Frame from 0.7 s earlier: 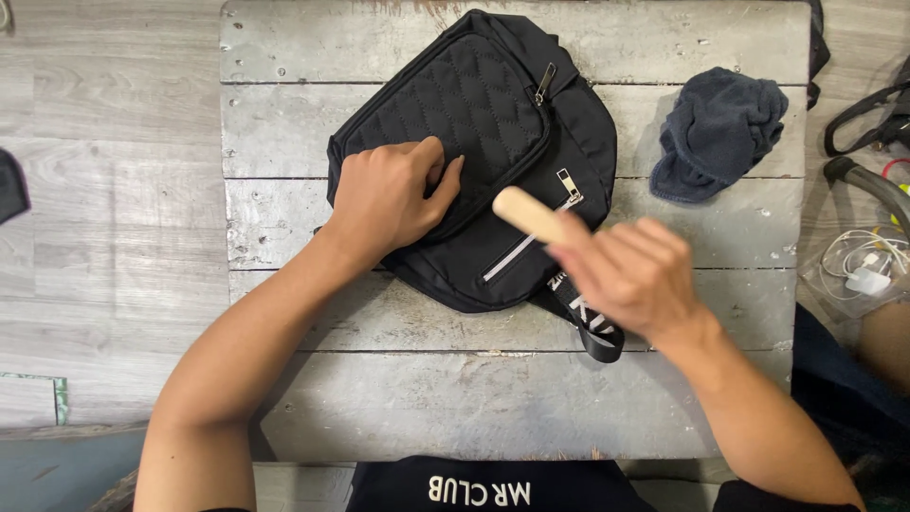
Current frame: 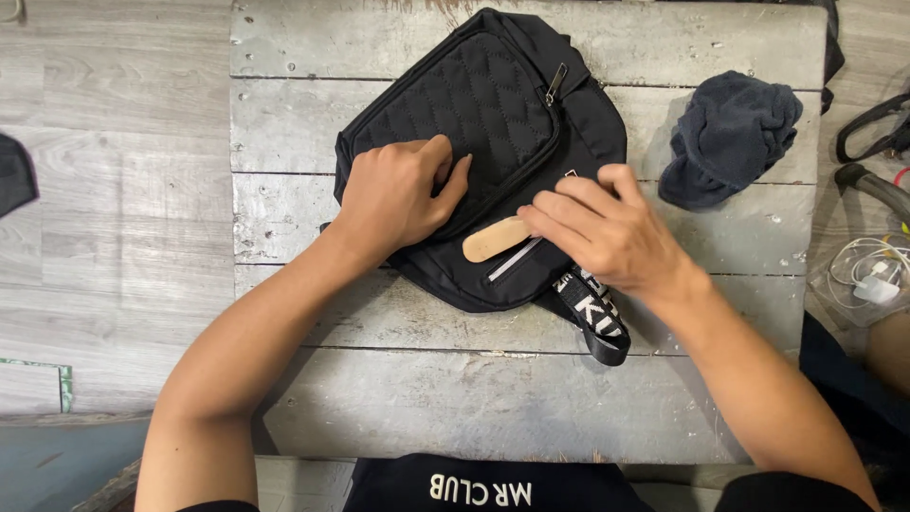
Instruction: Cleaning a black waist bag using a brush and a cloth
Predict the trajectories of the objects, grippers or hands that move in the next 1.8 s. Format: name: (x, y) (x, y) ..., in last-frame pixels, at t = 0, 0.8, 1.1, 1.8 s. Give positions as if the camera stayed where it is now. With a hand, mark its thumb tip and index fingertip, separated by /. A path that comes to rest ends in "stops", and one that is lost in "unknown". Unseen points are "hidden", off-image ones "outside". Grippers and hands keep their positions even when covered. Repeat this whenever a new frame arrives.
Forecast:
wooden brush: (509, 235) (539, 188) (519, 214) (501, 225)
right hand: (526, 223)/(528, 216) (562, 188)/(555, 180) (542, 202)/(541, 197) (523, 209)/(525, 214)

